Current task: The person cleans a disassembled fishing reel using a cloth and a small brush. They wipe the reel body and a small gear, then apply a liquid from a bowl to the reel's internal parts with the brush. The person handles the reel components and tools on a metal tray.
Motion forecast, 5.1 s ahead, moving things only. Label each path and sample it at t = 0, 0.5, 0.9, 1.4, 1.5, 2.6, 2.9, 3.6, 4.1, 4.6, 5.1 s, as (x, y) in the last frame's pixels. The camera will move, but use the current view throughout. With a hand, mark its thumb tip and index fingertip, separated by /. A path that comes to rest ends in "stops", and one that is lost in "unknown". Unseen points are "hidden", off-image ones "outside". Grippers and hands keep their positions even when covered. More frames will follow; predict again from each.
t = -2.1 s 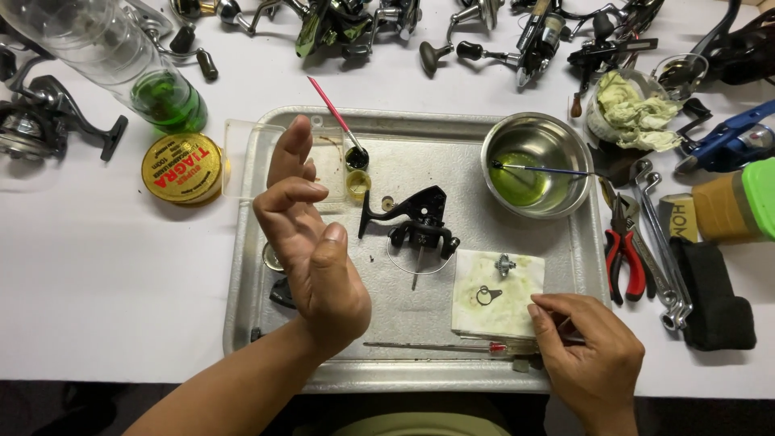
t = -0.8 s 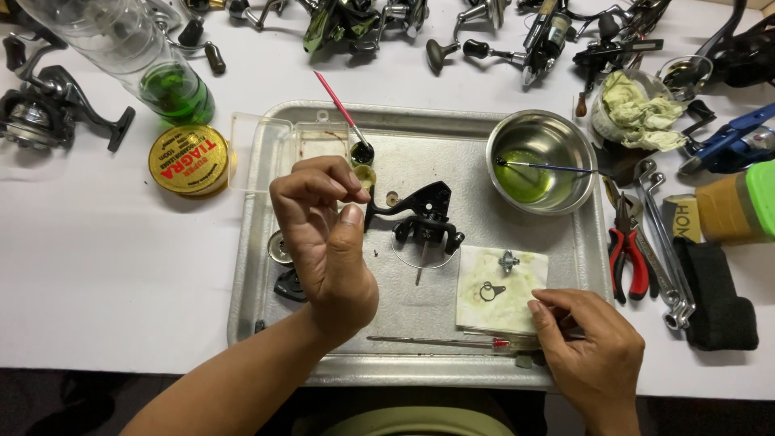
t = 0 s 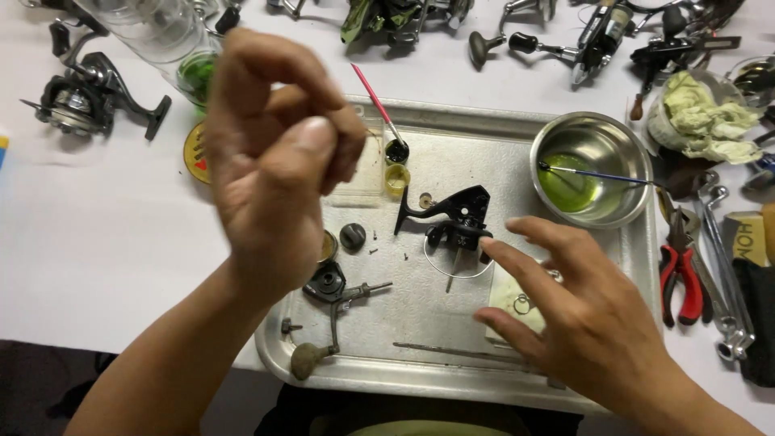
black fishing reel body: (460, 222) (456, 210) (510, 199) (383, 97) (298, 31) (269, 31) (288, 37) (304, 47) (423, 132) (490, 200) (478, 177)
pink-handled small brush: (377, 103) (377, 103) (377, 103) (377, 103) (377, 103) (411, 61) (416, 98) (428, 104) (696, 126) (693, 164) (653, 180)
left hand: (323, 136)/(315, 110) (350, 121)/(329, 98) (401, 146)/(422, 142) (338, 118)/(398, 79) (257, 65)/(303, 8) (204, 52)/(245, 10) (227, 61)/(261, 16) (265, 70)/(295, 25) (408, 167)/(431, 117) (465, 229)/(496, 195) (463, 216)/(482, 173)
right hand: (481, 311)/(492, 243) (467, 240)/(472, 215) (522, 245)/(547, 204) (459, 186)/(474, 79) (461, 107)/(458, 74) (410, 26)/(417, 28) (412, 103)/(418, 93) (432, 108)/(434, 93) (773, 119)/(731, 120) (751, 146)/(741, 150) (705, 162)/(697, 165)

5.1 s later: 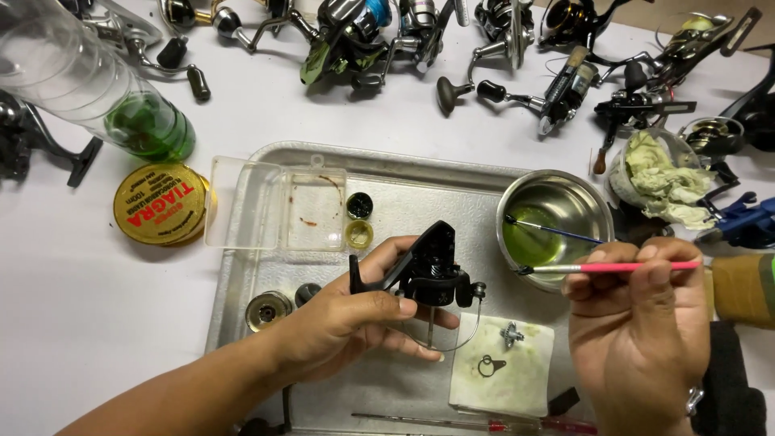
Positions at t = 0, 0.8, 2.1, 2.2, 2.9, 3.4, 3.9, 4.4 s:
black fishing reel body: (431, 271) (439, 296) (442, 296) (446, 292) (444, 295) (449, 302) stops
pink-handled small brush: (609, 268) (567, 287) (565, 300) (575, 284) (548, 278) (568, 289) (547, 307) (578, 319)
left hand: (416, 307)/(439, 245) (422, 325)/(448, 278) (427, 359)/(453, 277) (422, 387)/(457, 271) (431, 349)/(445, 267) (422, 312)/(450, 273) (417, 311)/(450, 276) (404, 316)/(447, 276)
right hand: (659, 261)/(651, 259) (593, 298)/(604, 290) (581, 317)/(600, 306) (606, 298)/(624, 289) (581, 289)/(586, 278) (601, 300)/(610, 291) (560, 324)/(583, 314) (599, 339)/(620, 333)

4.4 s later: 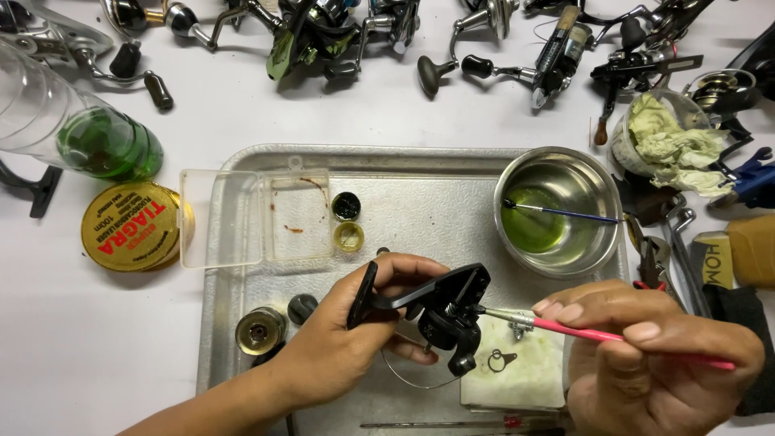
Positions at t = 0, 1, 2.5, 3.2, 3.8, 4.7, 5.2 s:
black fishing reel body: (448, 308) (452, 327) (153, 336) (246, 345) (432, 380) (432, 334) (417, 322)
pink-handled small brush: (596, 335) (538, 316) (585, 244) (471, 218) (392, 202) (477, 142) (600, 179)
left hand: (403, 324)/(445, 277) (439, 418)/(466, 284) (220, 390)/(108, 300) outside/(225, 275) outside/(469, 332) (448, 409)/(444, 299) (437, 398)/(425, 284)
right hand: (618, 340)/(641, 330) (555, 342)/(604, 332) (605, 256)/(632, 248) (459, 226)/(462, 213) (374, 210)/(370, 206) (515, 130)/(517, 140) (686, 171)/(642, 189)

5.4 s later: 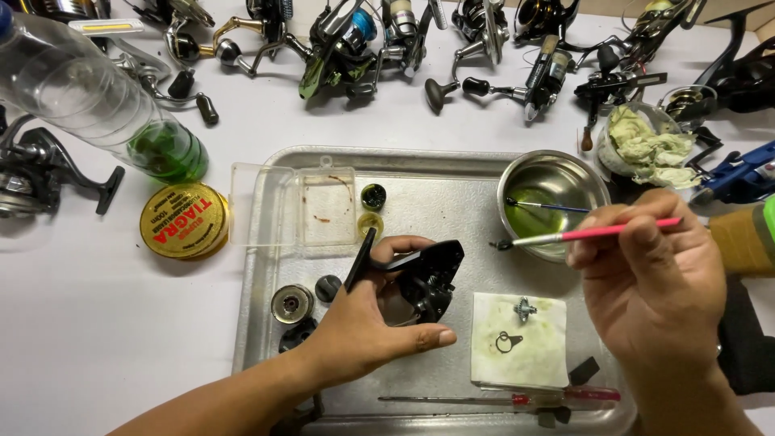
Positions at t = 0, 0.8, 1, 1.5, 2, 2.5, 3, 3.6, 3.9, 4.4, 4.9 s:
black fishing reel body: (427, 277) (430, 284) (432, 284) (434, 288) (436, 288) (437, 284) (437, 277) (435, 288) (432, 287) (434, 290) (439, 295)
pink-handled small brush: (587, 234) (540, 281) (544, 284) (523, 294) (516, 300) (549, 287) (575, 256) (559, 265) (550, 268) (530, 287) (525, 296)
left hand: (450, 337)/(431, 251) (436, 328)/(437, 257) (435, 329)/(437, 257) (439, 330)/(440, 259) (444, 330)/(445, 259) (439, 329)/(435, 254) (420, 298)/(428, 249) (406, 288)/(431, 261) (401, 285)/(421, 256) (402, 288)/(419, 271) (410, 293)/(433, 267)
right hand: (639, 225)/(630, 228) (559, 281)/(575, 276) (559, 284)/(578, 279) (528, 301)/(549, 292) (525, 308)/(549, 302) (577, 291)/(601, 286) (609, 252)/(616, 247) (587, 267)/(596, 251) (575, 270)/(596, 242) (559, 295)/(593, 272) (553, 308)/(585, 298)

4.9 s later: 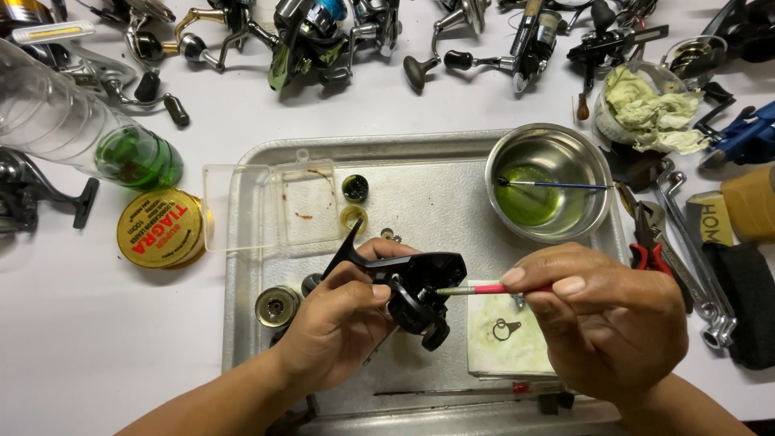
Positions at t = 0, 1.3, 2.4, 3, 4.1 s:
black fishing reel body: (421, 291) (420, 287) (429, 315) (432, 315) (438, 295)
pink-handled small brush: (509, 288) (589, 238) (516, 264) (512, 254) (626, 218)
left hand: (390, 291)/(416, 260) (386, 280)/(411, 252) (405, 291)/(432, 271) (443, 387)/(451, 283) (426, 351)/(437, 261)
right hand: (539, 300)/(571, 288) (629, 234)/(672, 230) (485, 317)/(498, 304) (477, 294)/(498, 288) (695, 276)/(683, 273)

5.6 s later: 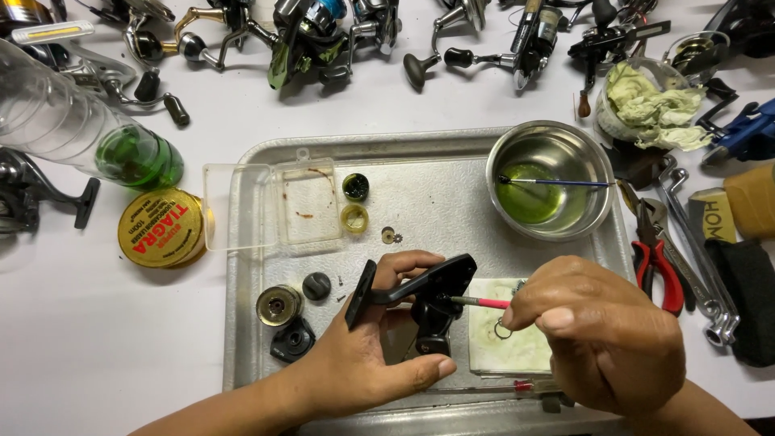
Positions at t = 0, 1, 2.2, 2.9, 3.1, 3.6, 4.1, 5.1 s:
black fishing reel body: (436, 299) (435, 299) (433, 294) (428, 286) (424, 290) (420, 286) (422, 295) (422, 299)
pink-handled small brush: (499, 304) (507, 309) (494, 325) (578, 264) (581, 253) (551, 274) (515, 299) (507, 314)
left hand: (448, 362)/(439, 265) (448, 361)/(438, 265) (446, 356)/(435, 263) (413, 326)/(429, 257) (412, 312)/(429, 258) (410, 300)/(427, 257) (410, 308)/(429, 261) (409, 314)/(431, 266)
right hand: (554, 325)/(547, 317) (536, 338)/(555, 330) (537, 405)/(518, 362) (619, 288)/(692, 278) (642, 273)/(689, 252) (599, 270)/(625, 257) (536, 307)/(562, 296) (542, 335)/(556, 326)

